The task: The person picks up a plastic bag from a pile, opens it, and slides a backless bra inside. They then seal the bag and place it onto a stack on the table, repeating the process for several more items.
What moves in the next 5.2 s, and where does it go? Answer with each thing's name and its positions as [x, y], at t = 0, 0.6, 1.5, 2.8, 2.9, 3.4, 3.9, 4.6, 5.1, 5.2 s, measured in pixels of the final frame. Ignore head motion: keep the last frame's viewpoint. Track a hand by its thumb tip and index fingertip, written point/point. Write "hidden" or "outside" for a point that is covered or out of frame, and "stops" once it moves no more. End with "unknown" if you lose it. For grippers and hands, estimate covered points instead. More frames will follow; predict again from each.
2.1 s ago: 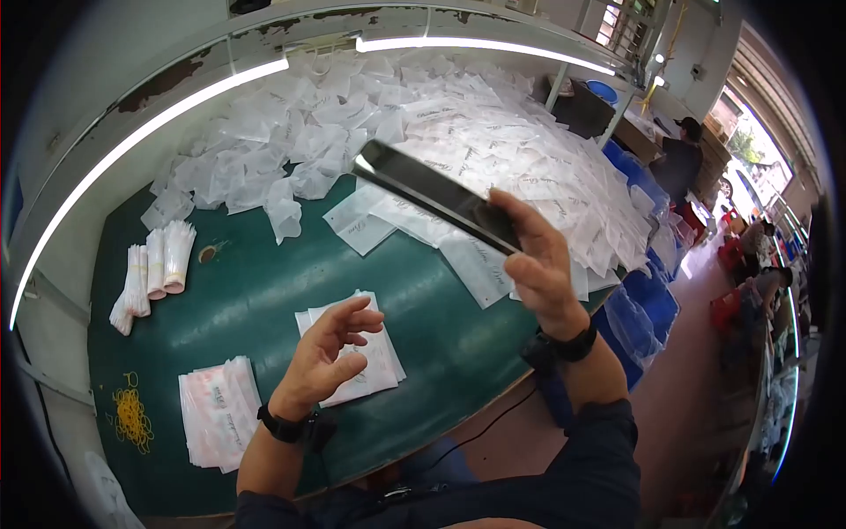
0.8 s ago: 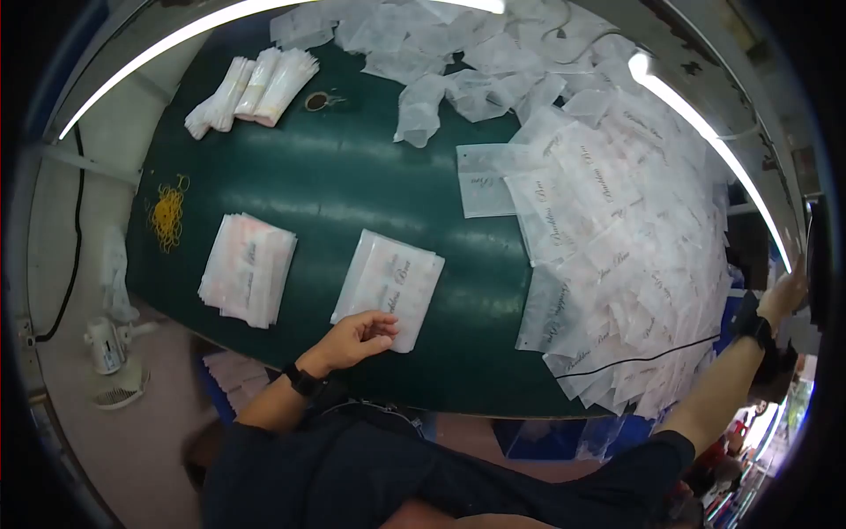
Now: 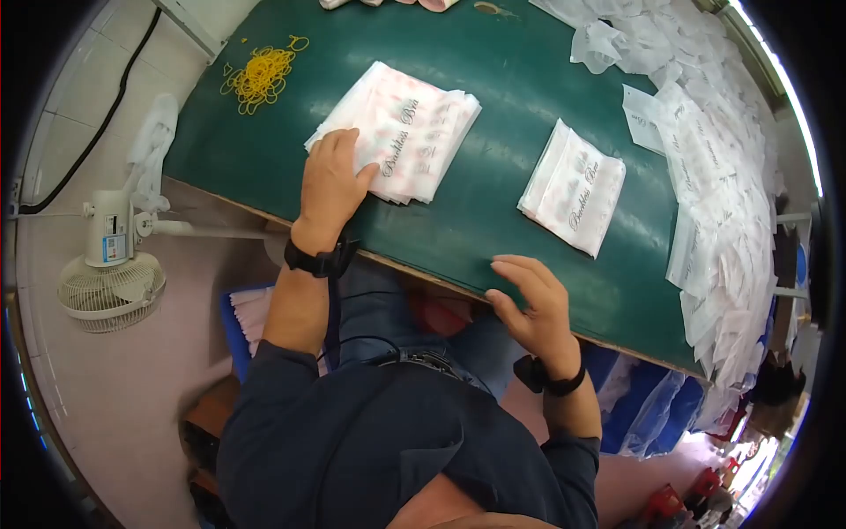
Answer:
frosted printed plastic bag: [386, 135] [423, 205] [441, 251] [450, 294] [449, 298] [741, 246] hidden hidden hidden hidden
frosted printed plastic bag: hidden [398, 135] [398, 135] [398, 135] [398, 135] [398, 135] [392, 132] [450, 269] stops
left hand: [372, 162]/[361, 135] [395, 190]/[390, 185] [417, 244]/[404, 239] [423, 345]/[432, 336] [422, 349]/[443, 340] [395, 171]/[396, 139] [372, 145]/[362, 138] [429, 252]/[416, 242] [432, 262]/[417, 253] [424, 256]/[414, 244]
right hand: [495, 290]/[500, 261] [448, 188]/[446, 167] [463, 254]/[456, 243] [448, 278]/[456, 276] [460, 280]/[469, 279] [743, 266]/[756, 273] [593, 261]/[601, 247] [485, 249]/[491, 245] [480, 251]/[479, 245] [502, 249]/[504, 244]

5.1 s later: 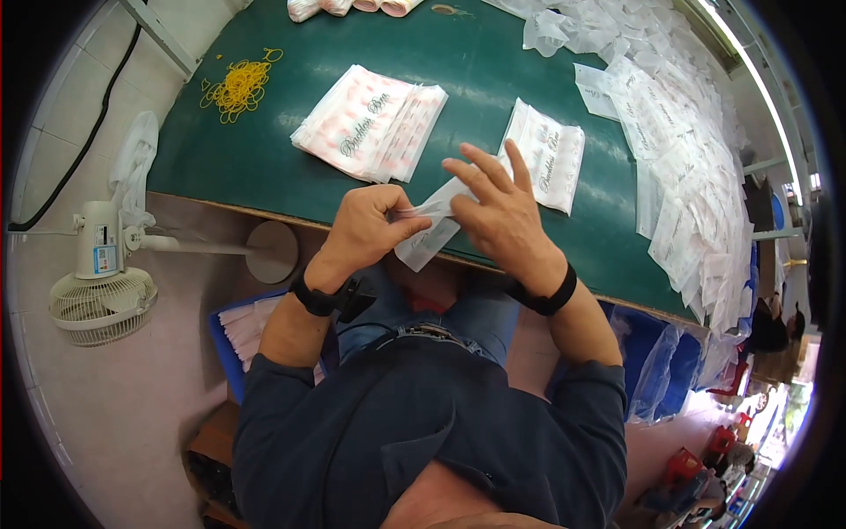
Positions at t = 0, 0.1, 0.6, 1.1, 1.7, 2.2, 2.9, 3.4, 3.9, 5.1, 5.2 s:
frosted printed plastic bag: [436, 225] [441, 227] [458, 263] [648, 191] [691, 185] hidden hidden hidden hidden hidden hidden
frosted printed plastic bag: [362, 124] [362, 124] [362, 124] [362, 124] [362, 124] [362, 124] [432, 154] [433, 220] [422, 230] [435, 223] [438, 229]
left hand: [422, 223]/[407, 218] [415, 219]/[404, 210] [435, 273]/[433, 258] [378, 175]/[379, 150] [357, 155]/[350, 133] [336, 135]/[318, 123] [384, 164]/[370, 166] [419, 213]/[403, 206] [421, 216]/[406, 215] [439, 238]/[419, 231] [435, 235]/[420, 224]
right hand: [465, 206]/[463, 199] [483, 204]/[485, 198] [455, 223]/[465, 216] [687, 187]/[685, 193] [672, 215]/[682, 208] [582, 214]/[587, 199] [470, 169]/[471, 131] [466, 206]/[460, 187] [440, 226]/[415, 215] [455, 231]/[449, 221] [461, 226]/[461, 219]

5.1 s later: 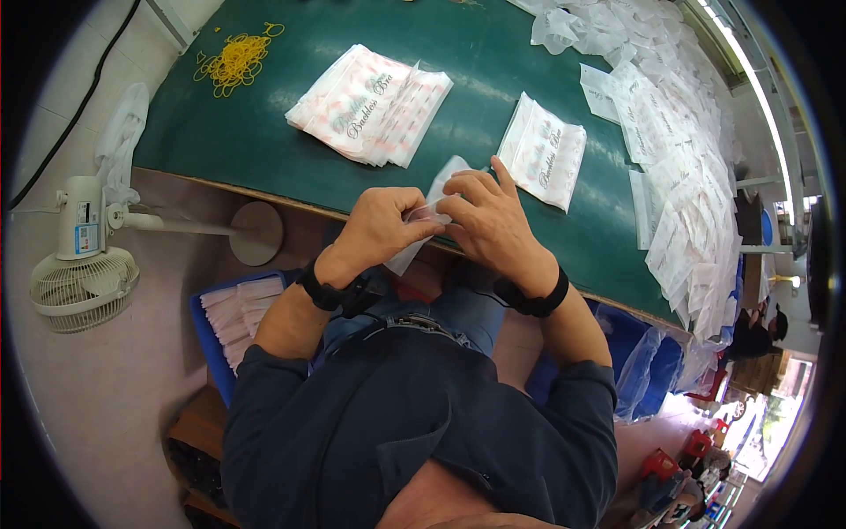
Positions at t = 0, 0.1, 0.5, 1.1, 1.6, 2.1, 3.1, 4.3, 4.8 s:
frosted printed plastic bag: [434, 212] [437, 218] [434, 220] [452, 217] [457, 235] [461, 228] [456, 251] hidden hidden
frosted printed plastic bag: hidden hidden hidden hidden hidden hidden hidden [455, 152] [490, 186]
left hand: [440, 228]/[418, 219] [437, 224]/[421, 211] [419, 219]/[414, 206] [433, 246]/[444, 226] [435, 240]/[441, 229] [443, 236]/[441, 224] [453, 294]/[461, 285] [437, 191]/[431, 182] [419, 202]/[418, 202]
right hand: [456, 221]/[451, 210] [462, 217]/[463, 210] [459, 222]/[467, 214] [462, 222]/[466, 222] [471, 229]/[471, 218] [474, 207]/[479, 167] [467, 221]/[479, 215] [458, 170]/[449, 165] [505, 200]/[496, 200]

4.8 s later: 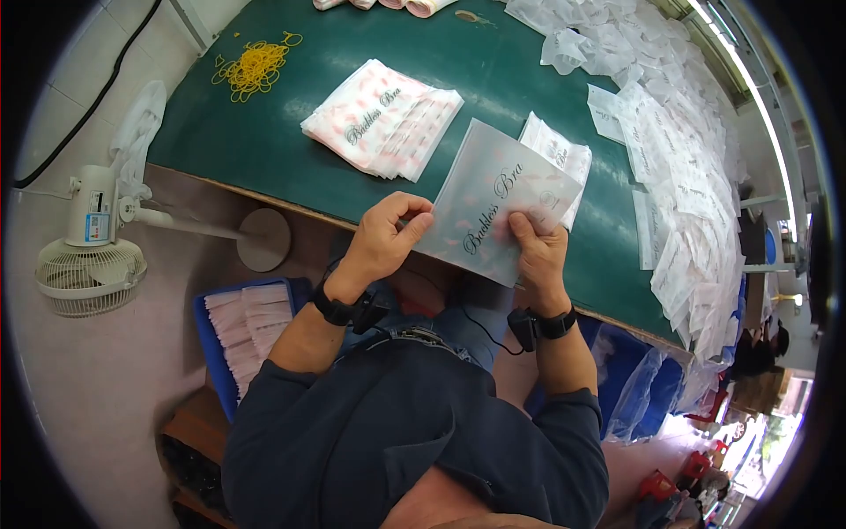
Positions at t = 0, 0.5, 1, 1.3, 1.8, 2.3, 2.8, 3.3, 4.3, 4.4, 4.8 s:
frosted printed plastic bag: [496, 202] [481, 227] [464, 264] [459, 253] [472, 259] [458, 305] [685, 241] hidden hidden hidden hidden
frosted printed plastic bag: [370, 116] [370, 116] [370, 116] [370, 116] [370, 116] [370, 116] [370, 116] [439, 115] [454, 216] [456, 217] [467, 226]
left hand: [427, 215]/[426, 215] [426, 230]/[422, 226] [445, 244]/[437, 240] [443, 240]/[432, 238] [461, 247]/[456, 233] [429, 330]/[433, 322] [344, 111]/[338, 99] [399, 138]/[394, 135] [443, 226]/[425, 217] [437, 222]/[423, 211] [446, 237]/[449, 218]
right hand: [510, 216]/[501, 216] [558, 191]/[575, 173] [501, 245]/[502, 240] [482, 254]/[478, 246] [500, 250]/[502, 244] [464, 265]/[468, 261] [696, 221]/[702, 223] [551, 197]/[566, 171] [483, 221]/[486, 219] [495, 220]/[497, 216] [485, 227]/[490, 221]

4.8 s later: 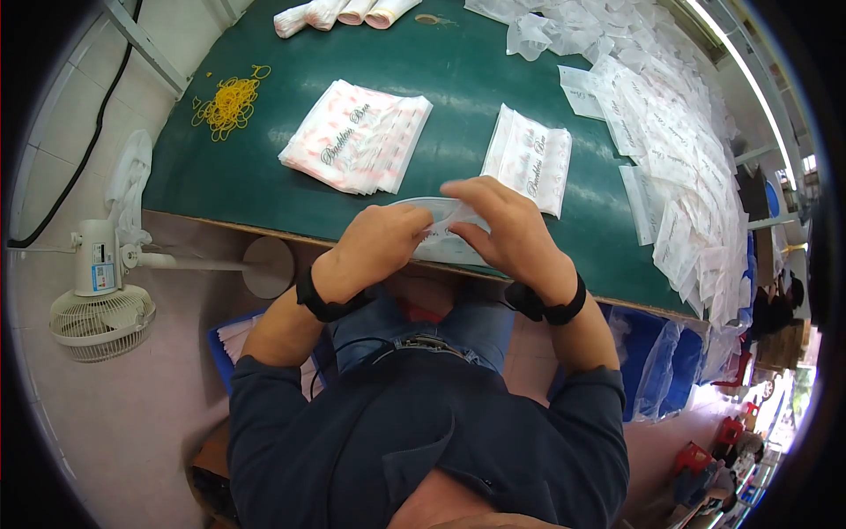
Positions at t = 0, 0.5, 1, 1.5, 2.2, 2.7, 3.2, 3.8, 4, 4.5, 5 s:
frosted printed plastic bag: [446, 230] [506, 249] [657, 187] hidden hidden hidden hidden hidden hidden hidden hidden
frosted printed plastic bag: [348, 135] [348, 135] [348, 135] [405, 128] [432, 214] [437, 246] [439, 266] [681, 158] hidden hidden hidden
left hand: [427, 244]/[427, 225] [434, 249]/[439, 223] [307, 139]/[297, 133] [371, 164]/[364, 161] [409, 217]/[397, 213] [420, 229]/[403, 219] [434, 302]/[438, 294] [308, 152]/[296, 136] [310, 154]/[296, 142] [325, 150]/[308, 137] [307, 151]/[297, 143]
right hand: [461, 229]/[465, 222] [555, 202]/[561, 207] [632, 205]/[639, 196] [494, 174]/[498, 147] [470, 210]/[463, 197] [481, 220]/[483, 210] [447, 249]/[446, 239] [691, 182]/[703, 185] [639, 198]/[648, 186] [545, 218]/[550, 199] [512, 228]/[514, 208]

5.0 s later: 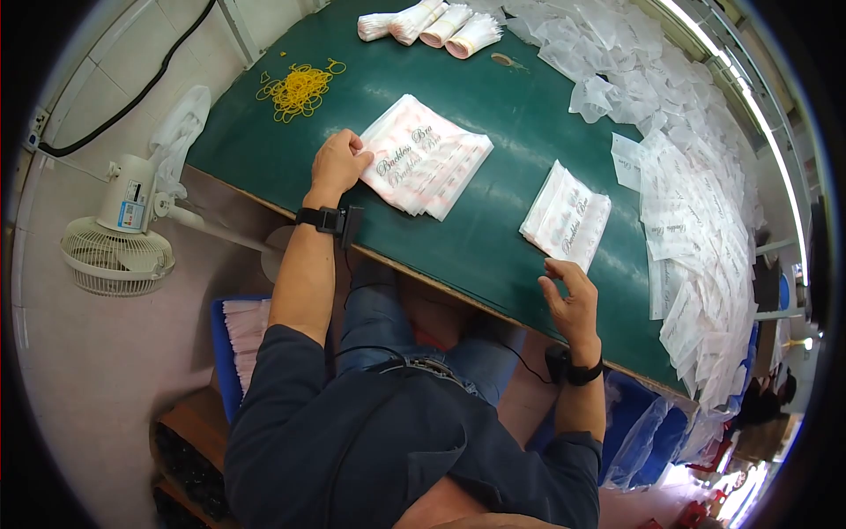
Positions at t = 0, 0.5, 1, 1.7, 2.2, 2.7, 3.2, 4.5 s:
frosted printed plastic bag: [407, 151] [401, 145] [440, 257] [463, 254] [467, 293] [473, 294] [465, 332] hidden
frosted printed plastic bag: hidden hidden [417, 162] [417, 162] [417, 162] [417, 162] [417, 162] [476, 254]
left hand: [368, 158]/[359, 148] [369, 145]/[363, 140] [427, 229]/[427, 218] [455, 253]/[440, 248] [462, 268]/[475, 244] [457, 295]/[459, 284] [437, 362]/[438, 354] [449, 242]/[437, 240]
right hand: [544, 279]/[550, 262] [513, 259]/[517, 238] [464, 223]/[469, 218] [482, 259]/[480, 254] [487, 269]/[494, 264] [484, 273]/[484, 271] [478, 313]/[469, 309] [512, 239]/[515, 234]

